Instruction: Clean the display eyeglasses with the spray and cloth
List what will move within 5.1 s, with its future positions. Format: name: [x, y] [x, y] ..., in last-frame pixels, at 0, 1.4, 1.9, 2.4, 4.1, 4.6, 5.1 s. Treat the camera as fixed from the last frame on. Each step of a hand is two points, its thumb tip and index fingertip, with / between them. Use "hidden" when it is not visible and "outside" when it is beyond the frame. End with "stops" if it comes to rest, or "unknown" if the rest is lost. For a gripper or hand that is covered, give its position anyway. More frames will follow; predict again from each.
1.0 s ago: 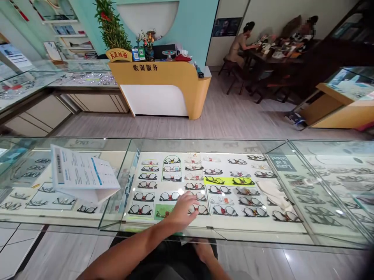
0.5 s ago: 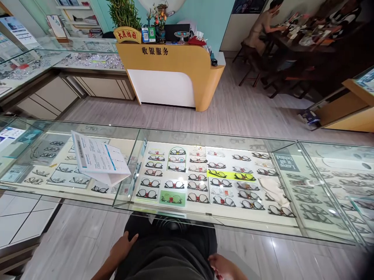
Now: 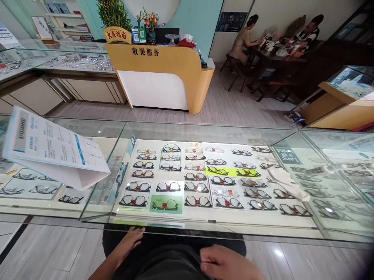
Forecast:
glass display case door: [205, 228] [205, 228] [205, 228] [205, 228] hidden hidden outside
left hand: [145, 227]/[143, 226] [159, 257]/[157, 245] [162, 278]/[158, 269] [160, 237]/[157, 228] [142, 225]/[142, 225] [141, 231]/[142, 231] [141, 233]/[141, 233]
right hand: [204, 269]/[217, 271] [217, 225]/[227, 203] [219, 223]/[229, 204] [217, 219]/[226, 200] unknown

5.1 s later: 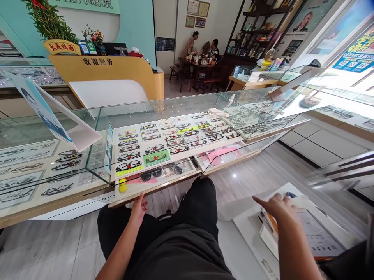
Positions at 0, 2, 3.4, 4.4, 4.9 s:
white drawer with sunglasses and yellow case: [155, 178] [155, 177] [156, 184] [157, 187] [157, 187]
left hand: [143, 193]/[144, 195] [143, 193]/[143, 195] [144, 207]/[145, 205] [150, 227]/[149, 224] unknown

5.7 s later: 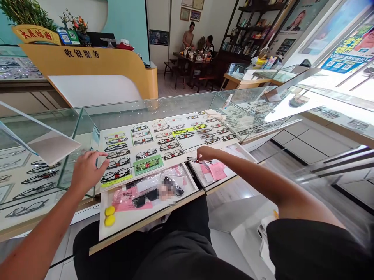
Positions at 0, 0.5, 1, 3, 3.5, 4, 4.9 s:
dark-framed eyeglasses with red tag: [199, 160] [206, 152] [188, 136] [195, 128] stops
black round eyeglasses with red tag: [185, 135] [185, 135] hidden hidden hidden [190, 163] [185, 120]
left hand: [106, 159]/[105, 156] [107, 159]/[105, 156] [106, 160]/[105, 157] [112, 153]/[107, 153] stops
right hand: [198, 161]/[198, 159] [203, 152]/[202, 152] [197, 135]/[196, 135] unknown

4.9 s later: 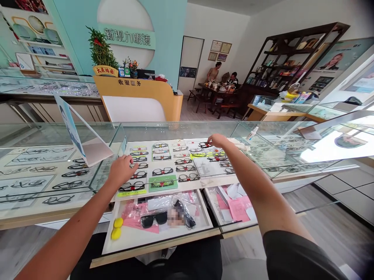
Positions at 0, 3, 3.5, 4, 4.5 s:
dark thin-framed eyeglasses: [199, 155] hidden [184, 202] [194, 135] [202, 136]

